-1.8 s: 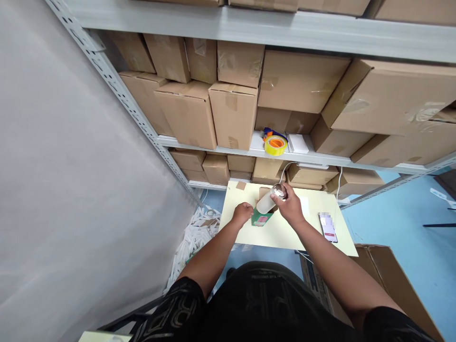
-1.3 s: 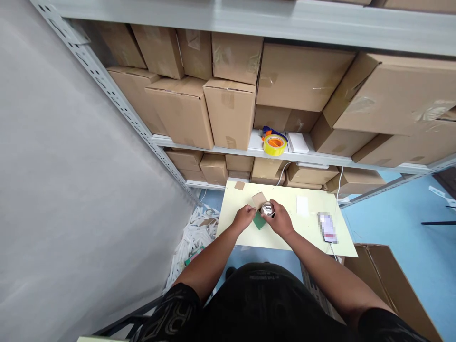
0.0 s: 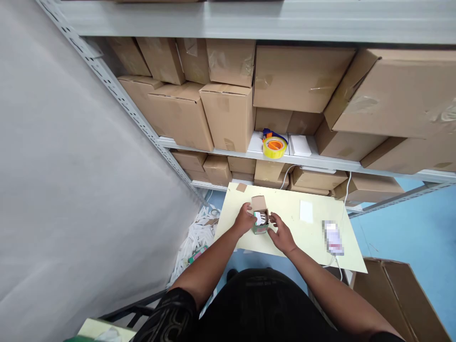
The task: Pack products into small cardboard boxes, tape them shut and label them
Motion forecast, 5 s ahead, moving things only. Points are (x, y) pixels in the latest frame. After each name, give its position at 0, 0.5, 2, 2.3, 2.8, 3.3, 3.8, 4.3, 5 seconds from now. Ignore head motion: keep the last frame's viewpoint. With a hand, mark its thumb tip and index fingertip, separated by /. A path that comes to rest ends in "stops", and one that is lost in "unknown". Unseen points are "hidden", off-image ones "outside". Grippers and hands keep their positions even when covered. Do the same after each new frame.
small green product box: (260, 219) (262, 222) (244, 201) (243, 194) stops
blue and orange tape dispenser: (274, 144) (274, 144) (274, 144) (274, 144) (272, 146) (289, 201) (293, 235) (298, 235) hidden
left hand: (255, 219)/(254, 206) (257, 226)/(259, 220) (241, 208)/(241, 198) (237, 204)/(235, 195) (216, 227)/(218, 226) (221, 228)/(224, 226) (239, 247)/(239, 241) (237, 307)/(234, 295) outside
right hand: (270, 228)/(269, 214) (269, 230)/(268, 222) (243, 212)/(245, 203) (243, 201)/(244, 196) (278, 141)/(283, 141) (295, 201)/(299, 203) (298, 235)/(300, 236) (287, 242)/(284, 232) outside

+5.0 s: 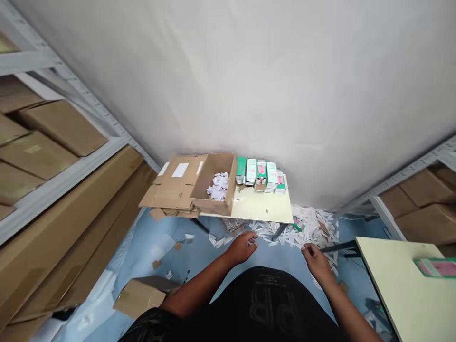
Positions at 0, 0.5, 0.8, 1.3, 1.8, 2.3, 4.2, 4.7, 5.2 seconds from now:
brown cardboard box with white labels: (175, 178) (175, 178) (175, 178) (173, 180) (139, 166) (155, 169) outside outside outside
left hand: (256, 245)/(258, 239) (214, 224)/(216, 222) (182, 216)/(181, 211) (167, 211)/(173, 202) (110, 183)/(117, 180) (93, 183)/(109, 181) (439, 229)/(429, 239) (454, 256)/(433, 245) outside
right hand: (303, 247)/(303, 248) (258, 215)/(259, 217) (238, 199)/(240, 200) (220, 205)/(224, 208) (203, 211)/(210, 213) (221, 194)/(232, 182) unknown

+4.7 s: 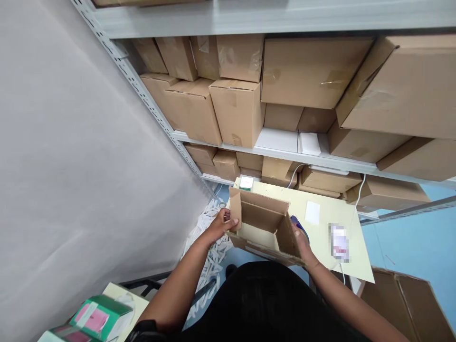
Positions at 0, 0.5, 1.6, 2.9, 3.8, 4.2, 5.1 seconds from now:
blue and orange tape dispenser: (299, 227) (299, 227) (299, 227) (299, 227) (313, 226) (282, 221) (257, 217)
brown cardboard box with white labels: (263, 228) (254, 231) (258, 238) (258, 227) (272, 227) (264, 229) (259, 231)
left hand: (238, 220)/(233, 215) (237, 215)/(238, 197) (233, 231)/(234, 215) (240, 219)/(239, 208) (268, 232)/(263, 214) (266, 230)/(266, 219) (252, 212)/(255, 216)
right hand: (289, 229)/(285, 219) (281, 230)/(289, 218) (295, 235)/(292, 221) (287, 228)/(286, 220) (317, 228)/(318, 221) (298, 226)/(296, 209) (278, 222)/(273, 208)

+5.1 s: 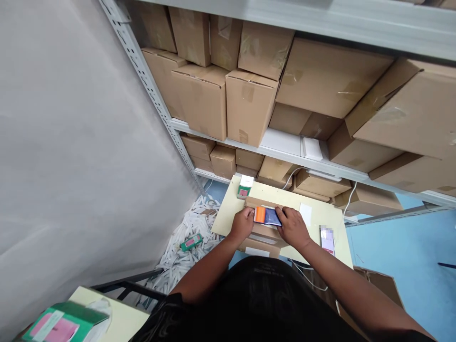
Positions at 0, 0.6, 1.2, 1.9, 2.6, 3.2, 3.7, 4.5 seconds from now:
blue and orange tape dispenser: (267, 217) (262, 218) (260, 216) (272, 221) (271, 223) (289, 227) (338, 249) (338, 263)
brown cardboard box with white labels: (261, 231) (257, 232) (257, 232) (271, 235) (278, 232) (281, 233) (285, 233) (285, 232)
left hand: (254, 212)/(256, 215) (247, 214)/(250, 216) (244, 212)/(247, 215) (244, 217)/(244, 220) (258, 240)/(264, 213) (265, 239)/(267, 210) (263, 238)/(265, 209) (262, 225)/(266, 211)
right hand: (279, 223)/(275, 208) (273, 224)/(269, 209) (272, 224)/(266, 208) (283, 230)/(277, 213) (282, 234)/(278, 215) (300, 236)/(293, 217) (354, 258)/(342, 236) (342, 259)/(339, 249)

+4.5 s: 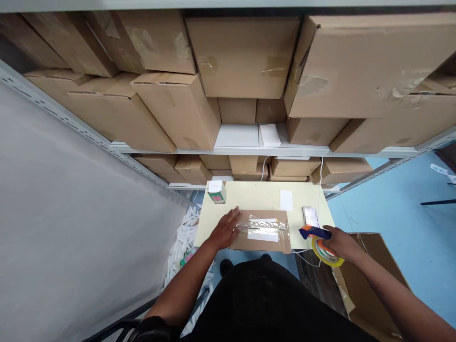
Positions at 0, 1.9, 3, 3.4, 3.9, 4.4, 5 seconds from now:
blue and orange tape dispenser: (322, 243) (292, 223) stops
brown cardboard box with white labels: (261, 231) (252, 223) (255, 225) (256, 224) (255, 229) (265, 236) outside
left hand: (240, 228)/(242, 213) (225, 231)/(229, 225) unknown
right hand: (324, 238)/(321, 229) (282, 232)/(277, 229) (275, 240)/(279, 220) (265, 230)/(279, 211) (294, 227)/(290, 225) (289, 228)/(290, 236) (247, 281)/(261, 280)

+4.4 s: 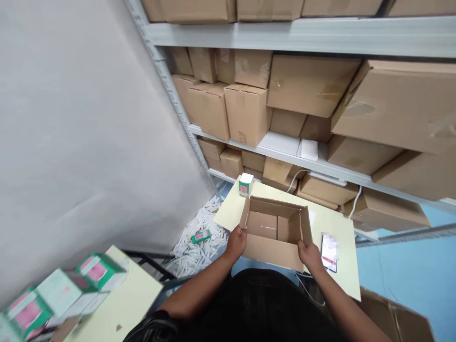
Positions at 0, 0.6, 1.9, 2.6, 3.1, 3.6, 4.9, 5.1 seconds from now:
brown cardboard box with white labels: (274, 233) (219, 288) outside outside outside outside (188, 303) (211, 272)
wad of crumpled white paper: hidden hidden outside outside outside outside (143, 326) (172, 278)
left hand: (246, 226)/(248, 231) outside/(173, 327) outside outside outside outside outside outside
right hand: (300, 240)/(298, 250) (247, 259)/(257, 268) outside outside outside outside (219, 293)/(225, 301) (237, 277)/(241, 285)

